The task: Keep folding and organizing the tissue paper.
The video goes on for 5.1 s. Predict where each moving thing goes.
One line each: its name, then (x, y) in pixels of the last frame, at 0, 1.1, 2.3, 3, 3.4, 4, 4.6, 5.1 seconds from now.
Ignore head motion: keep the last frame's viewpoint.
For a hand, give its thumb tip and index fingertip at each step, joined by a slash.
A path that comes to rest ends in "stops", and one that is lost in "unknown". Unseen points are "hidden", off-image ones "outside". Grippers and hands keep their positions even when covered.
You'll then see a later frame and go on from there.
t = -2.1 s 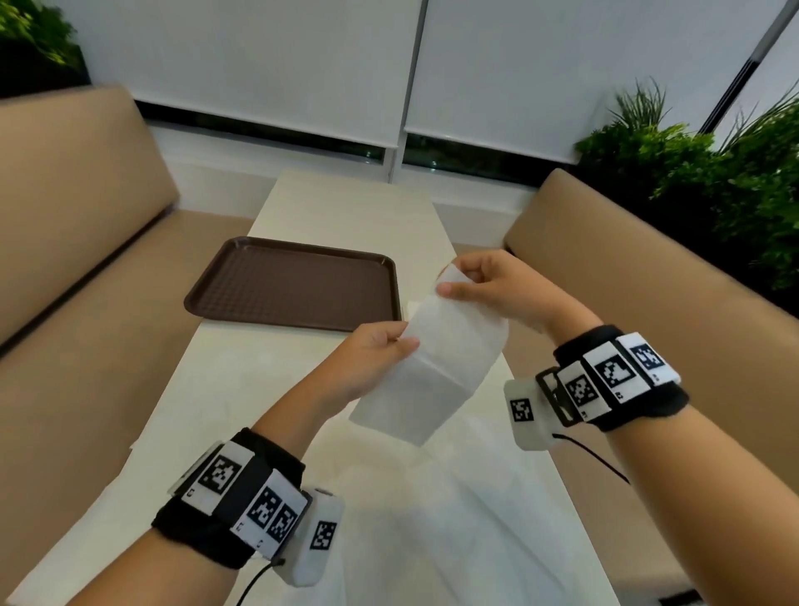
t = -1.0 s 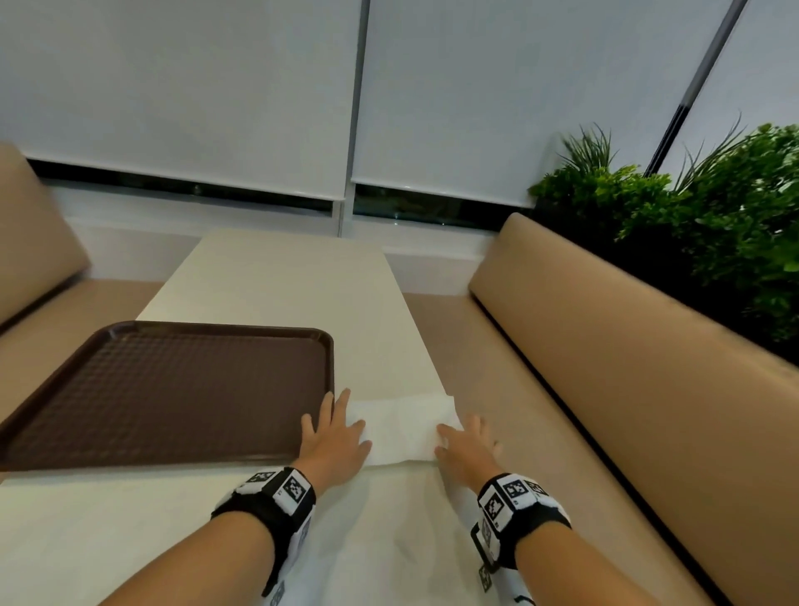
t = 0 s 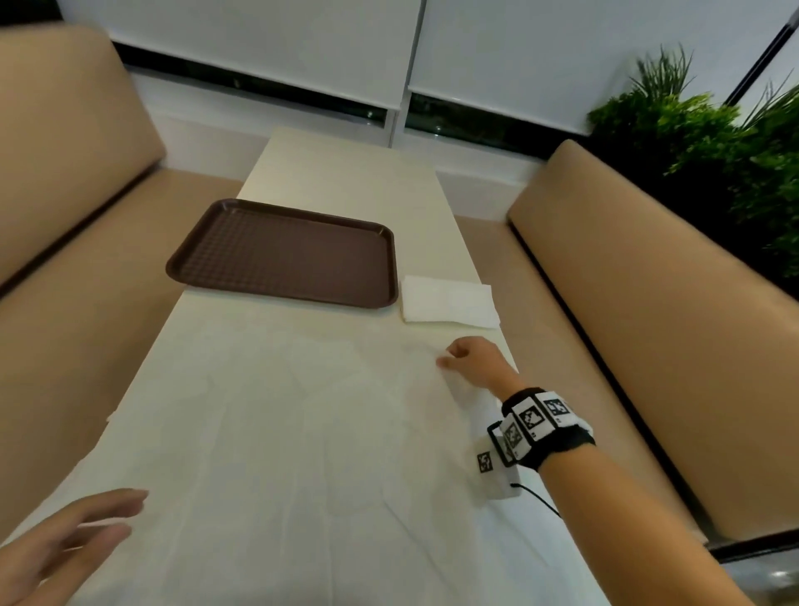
white tissue sheet: (437, 406) (416, 282) (430, 355) (437, 330) (466, 273) (460, 293) stops
white tissue sheet: hidden hidden hidden hidden hidden hidden (419, 409) (422, 387)
left hand: (98, 546)/(132, 509) (413, 322)/(368, 196) (382, 272)/(384, 276) (359, 336)/(387, 310) (413, 287)/(423, 274) (413, 301)/(416, 285) (150, 537)/(182, 506) (99, 534)/(133, 491)
right hand: (438, 359)/(456, 364) (491, 218)/(504, 172) (435, 321)/(437, 314) (475, 372)/(479, 359) (494, 295)/(492, 284) (431, 340)/(437, 321) (407, 388)/(418, 365) (421, 334)/(423, 336)

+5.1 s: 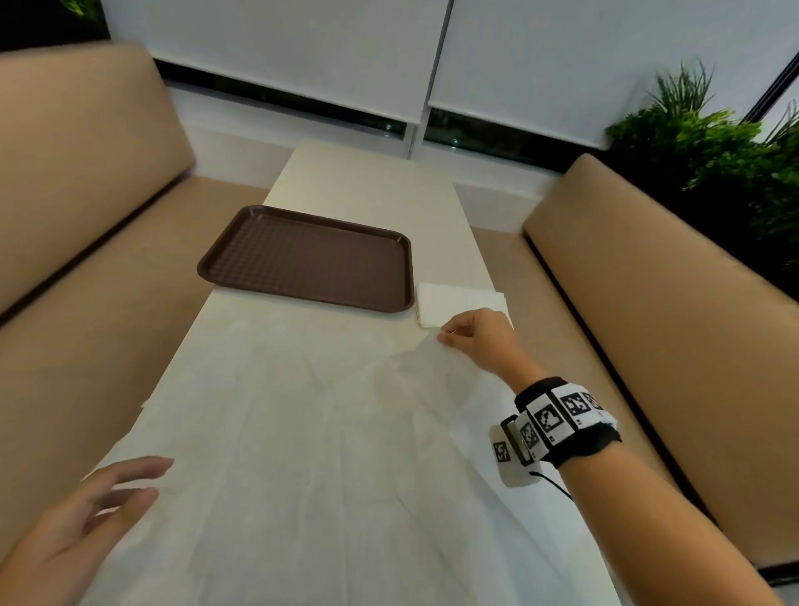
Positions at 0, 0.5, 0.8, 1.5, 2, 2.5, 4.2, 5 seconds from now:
white tissue sheet: (437, 387) (452, 290) (448, 267) (428, 332) (456, 330) (468, 297) (479, 300) (479, 300)
white tissue sheet: hidden hidden hidden hidden hidden hidden (502, 370) (490, 327)
left hand: (141, 504)/(169, 469) (241, 414)/(261, 383) (421, 328)/(341, 224) (427, 283)/(452, 298) (397, 328)/(410, 329) (430, 303)/(430, 279) (205, 447)/(216, 437) (434, 336)/(383, 252)
right hand: (437, 336)/(439, 339) (463, 214)/(465, 228) (482, 146)/(471, 157) (424, 250)/(437, 185) (506, 324)/(493, 310) (516, 307)/(505, 294) (513, 312)/(515, 302) (578, 275)/(575, 250)

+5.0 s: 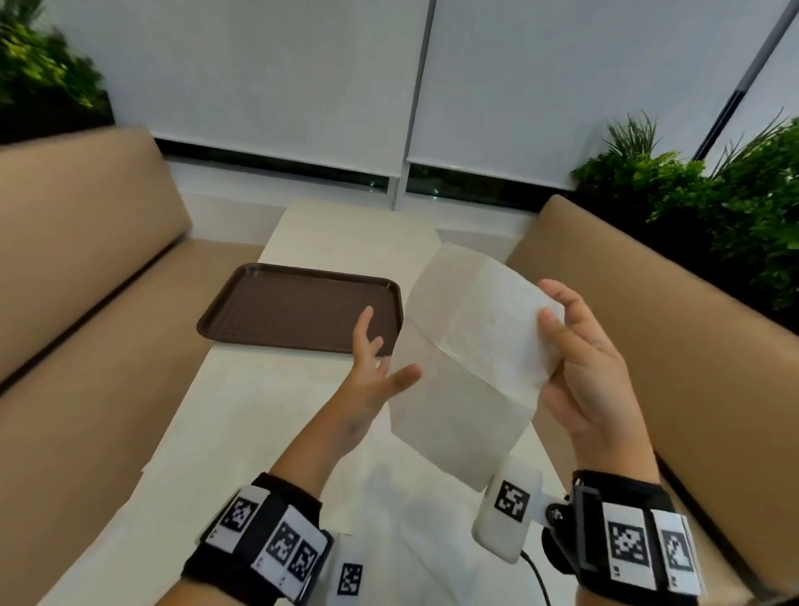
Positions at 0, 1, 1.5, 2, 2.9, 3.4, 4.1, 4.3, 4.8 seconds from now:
white tissue sheet: (472, 362) (433, 390) (429, 368) (438, 359) (461, 336) (453, 347) stops
left hand: (421, 373)/(372, 300) (390, 344)/(392, 333) (382, 326)/(386, 320) (432, 308)/(441, 310) (424, 333)/(428, 326) (433, 360)/(443, 350) (182, 539)/(198, 518) unknown
right hand: (542, 310)/(538, 289) (477, 386)/(481, 367) (500, 358)/(498, 350) (434, 348)/(430, 349) (504, 345)/(495, 338) (475, 452)/(481, 420) (487, 430)/(489, 431) (488, 424)/(487, 429) (438, 487)/(441, 438)

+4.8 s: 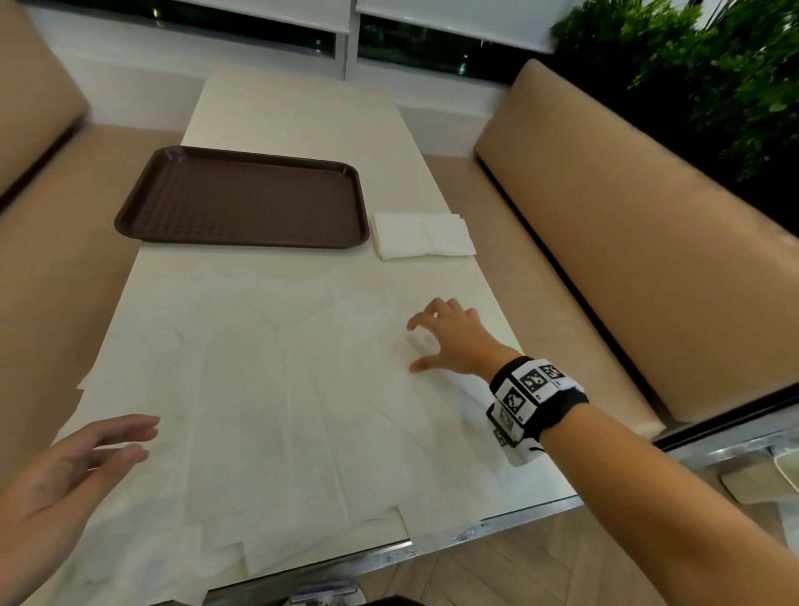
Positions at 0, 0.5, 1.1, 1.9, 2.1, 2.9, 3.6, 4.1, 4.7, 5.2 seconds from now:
white tissue sheet: (431, 406) (428, 402) (421, 325) (349, 227) (374, 222) (423, 223) stops
white tissue sheet: hidden hidden hidden hidden hidden hidden hidden (440, 345) (424, 180) (402, 242)
left hand: (127, 446)/(155, 429) (124, 465)/(164, 422) (203, 383)/(220, 317) (349, 163)/(363, 184) (320, 226)/(327, 186) (385, 221)/(386, 216) (349, 262)/(363, 257) (144, 437)/(175, 408) (339, 293)/(309, 220) (337, 250)/(314, 188)
right hand: (408, 369)/(410, 325) (407, 387)/(397, 351) (391, 253)/(401, 255) (334, 149)/(332, 133) (401, 132)/(384, 116) (466, 227)/(456, 217) (422, 334)/(426, 305) (426, 300)/(434, 298) (464, 100)/(473, 110) (486, 127)/(478, 145)

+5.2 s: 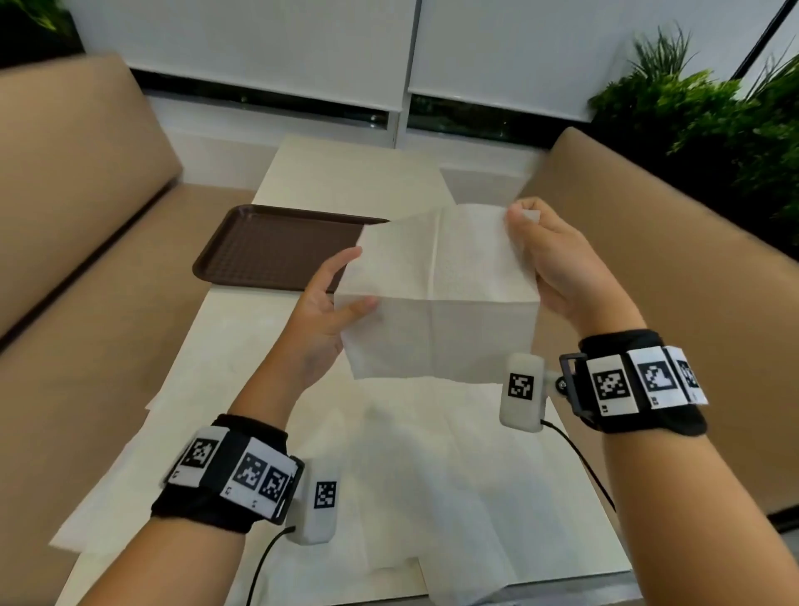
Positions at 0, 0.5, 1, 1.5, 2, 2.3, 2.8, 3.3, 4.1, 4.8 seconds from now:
white tissue sheet: (434, 297) (408, 306) (393, 308) (452, 290) (452, 284) stops
white tissue sheet: hidden hidden hidden hidden hidden hidden (467, 459) (472, 402) (446, 323) (441, 321)
left hand: (377, 302)/(361, 249) (358, 261)/(359, 258) (367, 244)/(377, 250) (406, 288)/(420, 275) (422, 291)/(421, 286) (425, 283)/(423, 265) (279, 429)/(285, 419) (253, 436)/(274, 409) (427, 279)/(442, 289) (388, 323)/(400, 309)
right hand: (513, 202)/(505, 217) (472, 293)/(483, 268) (434, 302)/(433, 289) (491, 302)/(489, 286) (489, 303)/(481, 296) (468, 313)/(465, 297) (468, 442)/(469, 403) (483, 328)/(489, 337) (454, 244)/(463, 223) (490, 318)/(481, 300)

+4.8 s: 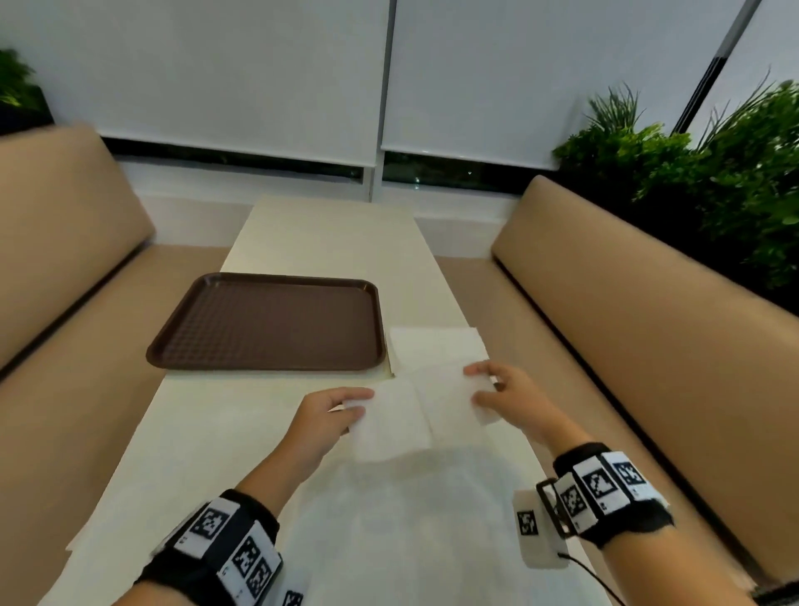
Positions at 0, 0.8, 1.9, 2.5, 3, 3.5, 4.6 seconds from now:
white tissue sheet: (421, 410) (434, 344) (438, 354) stops
white tissue sheet: hidden hidden (449, 512) (433, 450) (450, 399) (400, 437) (387, 428)
left hand: (363, 411)/(375, 395) (407, 354)/(403, 333) (114, 594)/(144, 565) (125, 598)/(155, 546) (397, 453)/(343, 359) (345, 399)/(319, 337) (345, 354)/(359, 363)
right hand: (474, 397)/(463, 377) (472, 358)/(481, 334) (461, 447)/(468, 441) (471, 399)/(475, 406) (513, 326)/(494, 323) (497, 360)/(509, 333) (459, 431)/(453, 423)

